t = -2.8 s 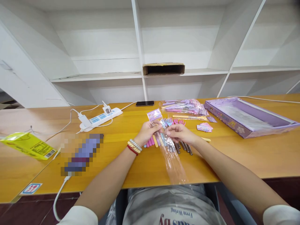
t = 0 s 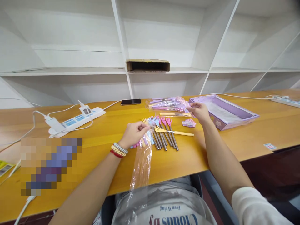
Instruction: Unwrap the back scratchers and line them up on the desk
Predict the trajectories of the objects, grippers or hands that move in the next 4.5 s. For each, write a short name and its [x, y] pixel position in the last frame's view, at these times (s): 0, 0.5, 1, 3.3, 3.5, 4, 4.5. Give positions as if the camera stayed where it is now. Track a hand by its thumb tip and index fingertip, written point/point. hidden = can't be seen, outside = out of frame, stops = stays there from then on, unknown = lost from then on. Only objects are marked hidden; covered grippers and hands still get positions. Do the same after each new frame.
yellow telescopic back scratcher: [168, 131] [168, 131] [168, 131] [168, 131] [168, 131] [168, 111] [166, 116]
yellow handle grip: [184, 134] [184, 134] [184, 134] [184, 134] [184, 134] [176, 126] [148, 124]
left hand: [150, 128]/[149, 131] [152, 129]/[152, 130] [156, 133]/[155, 135] [147, 127]/[146, 125] [149, 129]/[149, 128] stops
right hand: [186, 107]/[189, 108] [189, 117]/[190, 115] [159, 128]/[162, 134] [215, 102]/[222, 103] [191, 114]/[192, 113] [173, 123]/[175, 123] [166, 115]/[167, 118]

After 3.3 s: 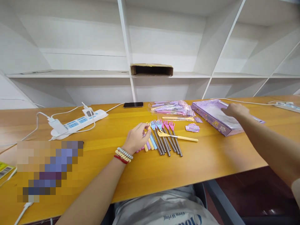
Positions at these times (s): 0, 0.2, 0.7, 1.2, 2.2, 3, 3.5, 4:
yellow telescopic back scratcher: [171, 136] [171, 136] [172, 115] [170, 119] [160, 120] [164, 117] [164, 117] [160, 119]
yellow handle grip: [188, 139] [188, 139] [183, 131] [154, 129] [112, 131] [94, 126] [95, 126] [105, 128]
left hand: [150, 131]/[149, 128] [152, 133]/[152, 131] [152, 131]/[153, 130] [152, 131]/[153, 131] [137, 127]/[128, 130] [106, 121]/[104, 125] [108, 124]/[105, 126] [115, 124]/[111, 127]
right hand: [219, 107]/[226, 108] [195, 118]/[195, 117] [176, 128]/[179, 127] [170, 119]/[170, 122] [188, 108]/[189, 111] [215, 103]/[213, 106] [216, 105]/[212, 106] [201, 107]/[199, 111]

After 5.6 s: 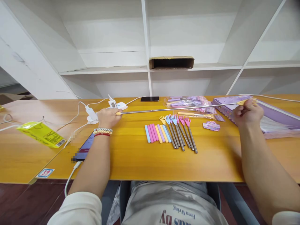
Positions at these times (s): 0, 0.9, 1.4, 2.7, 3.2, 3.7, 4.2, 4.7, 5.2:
yellow telescopic back scratcher: [180, 108] [174, 110] [170, 112] [180, 121] [184, 119] [195, 124] [190, 140] [196, 121] [194, 127]
yellow handle grip: [112, 114] [122, 116] [116, 117] [164, 126] [166, 126] [168, 124] [165, 127] [170, 123] [172, 127]
left hand: [120, 111]/[120, 116] [132, 114]/[129, 117] [126, 115]/[125, 118] [162, 130]/[157, 130] [167, 129]/[162, 131] [170, 123]/[165, 126] [168, 128]/[161, 131] [172, 124]/[168, 126] [174, 127]/[172, 128]
right hand: [247, 98]/[249, 106] [214, 106]/[218, 110] [216, 107]/[219, 112] [187, 116]/[188, 122] [184, 121]/[181, 121] [176, 117]/[180, 129] [173, 129]/[183, 138] [176, 122]/[186, 130] [174, 121]/[179, 133]

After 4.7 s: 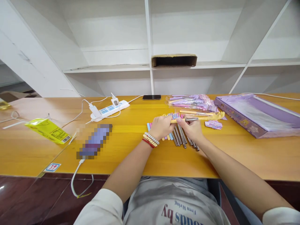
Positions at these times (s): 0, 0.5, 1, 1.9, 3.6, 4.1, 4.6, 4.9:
yellow telescopic back scratcher: [198, 119] [196, 125] [186, 144] [189, 142] [204, 126] [220, 118] [238, 108] [198, 107]
yellow handle grip: [172, 121] [174, 125] [169, 129] [170, 129] hidden [167, 142] [152, 124] [167, 116]
left hand: [174, 122]/[170, 125] [176, 125]/[174, 126] [175, 125]/[166, 131] [174, 126]/[167, 130] [180, 134]/[176, 135] [164, 152]/[160, 149] [160, 131]/[155, 132] [174, 119]/[168, 122]
right hand: [178, 120]/[188, 128] [176, 119]/[181, 131] [174, 131]/[182, 141] [174, 130]/[181, 140] [178, 122]/[193, 126] unknown

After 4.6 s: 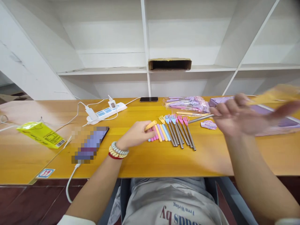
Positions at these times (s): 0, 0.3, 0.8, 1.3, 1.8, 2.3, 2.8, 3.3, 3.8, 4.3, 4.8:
yellow telescopic back scratcher: [230, 109] [193, 109] [189, 113] [188, 115] [186, 115] [183, 111] [205, 104] [207, 130] [202, 134] [190, 131] [192, 131]
yellow handle grip: [150, 126] [165, 118] [167, 125] [167, 124] [162, 121] [161, 119] [165, 118] [165, 117] [146, 112] [148, 120] [143, 136]
left hand: [157, 132]/[153, 134] [171, 120]/[165, 123] [163, 126]/[166, 123] [164, 125]/[166, 121] [161, 122]/[163, 120] [163, 121]/[161, 122] [165, 121]/[166, 119] [165, 121]/[164, 118] [147, 112]/[148, 112] [150, 121]/[149, 120] [146, 134]/[142, 120]
right hand: [276, 95]/[236, 105] [225, 95]/[202, 105] [212, 101]/[199, 108] [214, 102]/[202, 114] [210, 102]/[193, 110] [202, 104]/[185, 111] [202, 100]/[201, 108] [203, 129]/[203, 130] [197, 132]/[199, 133] [189, 131]/[188, 131] [191, 131]/[188, 126]

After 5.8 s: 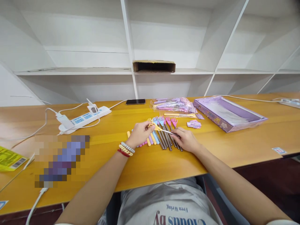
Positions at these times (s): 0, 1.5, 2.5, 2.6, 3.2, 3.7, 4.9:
yellow telescopic back scratcher: [164, 130] [178, 131] [180, 137] stops
wrapped yellow back scratcher: [180, 115] [180, 115] [178, 111] [175, 110] [161, 121] [161, 120] [164, 120]
left hand: [155, 127]/[155, 129] [144, 123]/[142, 122] [146, 125]/[145, 123] [147, 125]/[146, 124] [148, 123]/[147, 118] [141, 123]/[143, 121] [148, 127]/[148, 131]
right hand: [173, 137]/[170, 134] [176, 129]/[179, 132] [186, 115]/[185, 113] [187, 113]/[186, 111] [173, 121]/[169, 120] [175, 120]/[170, 119] [178, 114]/[174, 112]

